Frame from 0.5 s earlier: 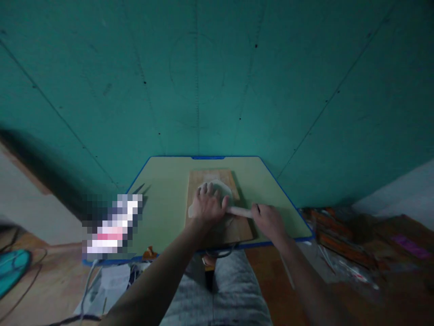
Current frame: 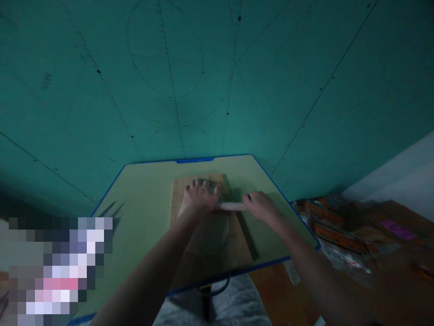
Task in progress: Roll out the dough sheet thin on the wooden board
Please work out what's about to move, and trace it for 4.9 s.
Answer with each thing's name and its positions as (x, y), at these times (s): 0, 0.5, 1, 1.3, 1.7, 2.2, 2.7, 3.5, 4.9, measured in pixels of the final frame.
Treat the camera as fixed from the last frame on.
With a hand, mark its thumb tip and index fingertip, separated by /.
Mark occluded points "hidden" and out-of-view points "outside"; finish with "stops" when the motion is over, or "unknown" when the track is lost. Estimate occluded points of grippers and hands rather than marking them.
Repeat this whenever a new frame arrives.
wooden rolling pin: (227, 206) (226, 206) (224, 223) (188, 227) (185, 225) (191, 209) (189, 210) (161, 235) (179, 213)
left hand: (218, 189)/(212, 185) (217, 187)/(207, 183) (210, 221)/(210, 211) (172, 232)/(170, 218) (179, 225)/(168, 207) (182, 201)/(175, 190) (169, 226)/(163, 226) (138, 257)/(131, 266) (158, 195)/(156, 204)
right hand: (247, 201)/(244, 202) (248, 204)/(243, 201) (244, 213)/(244, 217) (209, 216)/(211, 217) (197, 220)/(200, 206) (198, 192)/(197, 185) (211, 187)/(201, 184) (203, 205)/(189, 198) (193, 202)/(191, 194)

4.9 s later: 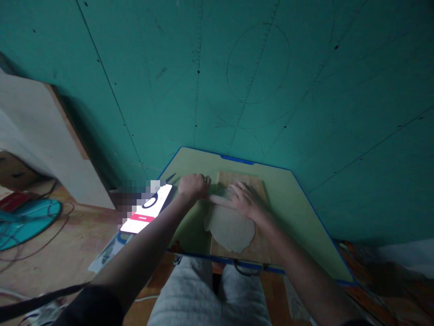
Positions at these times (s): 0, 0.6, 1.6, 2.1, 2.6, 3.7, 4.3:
wooden rolling pin: (217, 199) (213, 208) (217, 193) (199, 188) (198, 200) (212, 202) (211, 213)
flat dough sheet: (231, 224) (231, 224) (231, 224) (230, 218) (217, 223) (218, 215) (218, 215)
left hand: (207, 178)/(201, 185) (203, 199)/(198, 206) (211, 186)/(202, 196) (188, 192)/(182, 199) (188, 201)/(180, 211) (208, 178)/(201, 187) (213, 212)/(201, 207)
right hand: (231, 194)/(229, 187) (225, 211)/(231, 196) (228, 187)/(228, 179) (238, 219)/(240, 203) (224, 216)/(223, 200) (228, 189)/(224, 185) (224, 208)/(223, 199)

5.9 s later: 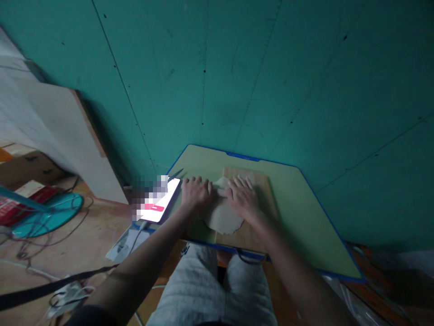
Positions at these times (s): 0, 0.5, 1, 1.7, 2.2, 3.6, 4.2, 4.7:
wooden rolling pin: (217, 192) (213, 201) (217, 183) (211, 180) (191, 178) (211, 182) (222, 182) (208, 184)
flat dough sheet: (222, 206) (222, 206) (222, 206) (222, 206) (221, 204) (254, 211) (252, 211) (250, 208)
left hand: (211, 183)/(206, 188) (215, 199)/(203, 200) (213, 165)/(206, 171) (205, 189)/(193, 188) (186, 193)/(179, 200) (210, 196)/(206, 202) (219, 196)/(216, 198) (211, 199)/(201, 202)
right hand: (226, 188)/(227, 181) (228, 202)/(226, 190) (226, 169)/(225, 167) (245, 178)/(237, 171) (221, 179)/(220, 180) (278, 211)/(276, 205) (276, 212)/(274, 202) (266, 199)/(263, 188)

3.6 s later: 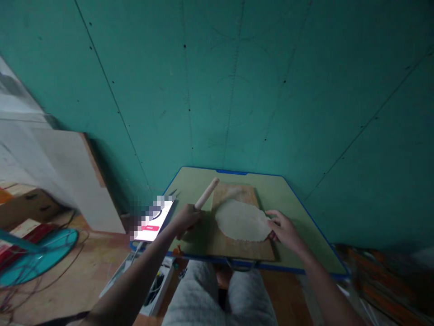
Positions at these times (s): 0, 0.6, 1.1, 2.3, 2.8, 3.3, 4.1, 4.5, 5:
wooden rolling pin: (203, 199) (213, 197) (199, 201) (215, 219) (218, 205) (213, 216) (238, 204) (219, 215) (239, 209)
flat dough sheet: (243, 221) (242, 222) (241, 220) (230, 223) (230, 223) (230, 223) (230, 222) (220, 224) (230, 225)
left hand: (203, 212)/(199, 219) (211, 211)/(209, 213) (202, 214)/(194, 218) (210, 213)/(203, 213) (207, 187)/(202, 195) (203, 209)/(201, 209) (205, 216)/(202, 223) (198, 220)/(195, 226) (211, 216)/(206, 222)
right hand: (266, 220)/(264, 214) (265, 221)/(263, 211) (256, 210)/(252, 199) (225, 214)/(228, 202) (226, 191)/(225, 188) (221, 221)/(224, 214) (253, 218)/(252, 217) (240, 225)/(238, 223) (255, 222)/(253, 220)

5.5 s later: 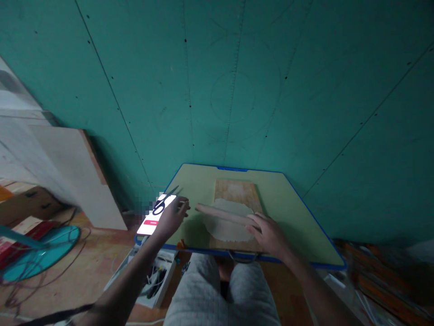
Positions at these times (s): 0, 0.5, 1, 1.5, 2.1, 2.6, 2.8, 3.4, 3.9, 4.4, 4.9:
wooden rolling pin: (227, 216) (225, 222) (225, 208) (226, 205) (224, 220) (214, 212) (213, 211) (199, 191) (199, 194) (210, 196) (221, 200)
flat dough sheet: (229, 221) (229, 221) (229, 221) (229, 221) (229, 221) (229, 221) (229, 221) (231, 217) (235, 219) (240, 217) (238, 224)
left hand: (192, 204)/(192, 204) (214, 218)/(212, 207) (216, 194)/(214, 190) (218, 193)/(216, 191) (227, 233)/(218, 212) (216, 216)/(210, 206) (211, 216)/(210, 212) (202, 212)/(196, 208) (202, 213)/(198, 213) (213, 221)/(212, 216) (213, 225)/(212, 222)
right hand: (248, 225)/(243, 219) (238, 226)/(238, 212) (235, 198)/(234, 194) (237, 193)/(233, 190) (233, 209)/(232, 199) (209, 192)/(205, 184) (212, 189)/(207, 180) (234, 209)/(238, 203) (245, 210)/(248, 209) (258, 211)/(260, 213) (261, 221)/(261, 217)

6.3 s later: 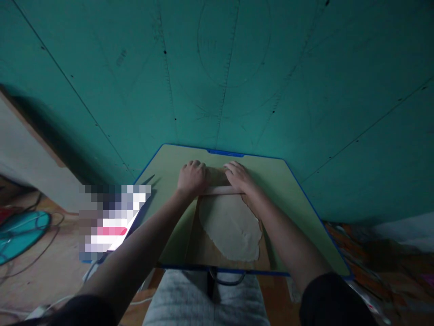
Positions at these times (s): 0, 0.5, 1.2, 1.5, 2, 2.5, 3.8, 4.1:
wooden rolling pin: (218, 190) (221, 208) (227, 199) (226, 189) (227, 193) (228, 216) (244, 205) (234, 213)
left hand: (207, 170)/(203, 172) (214, 201)/(207, 195) (222, 181)/(217, 176) (224, 168)/(218, 168) (222, 177)/(216, 176) (220, 220)/(217, 208) (239, 194)/(232, 190) (203, 204)/(205, 193)
right hand: (228, 170)/(222, 168) (231, 201)/(232, 192) (236, 197)/(238, 185) (238, 177)/(241, 172) (238, 183)/(243, 178) (240, 238)/(245, 214) (250, 207)/(250, 198) (250, 221)/(246, 208)

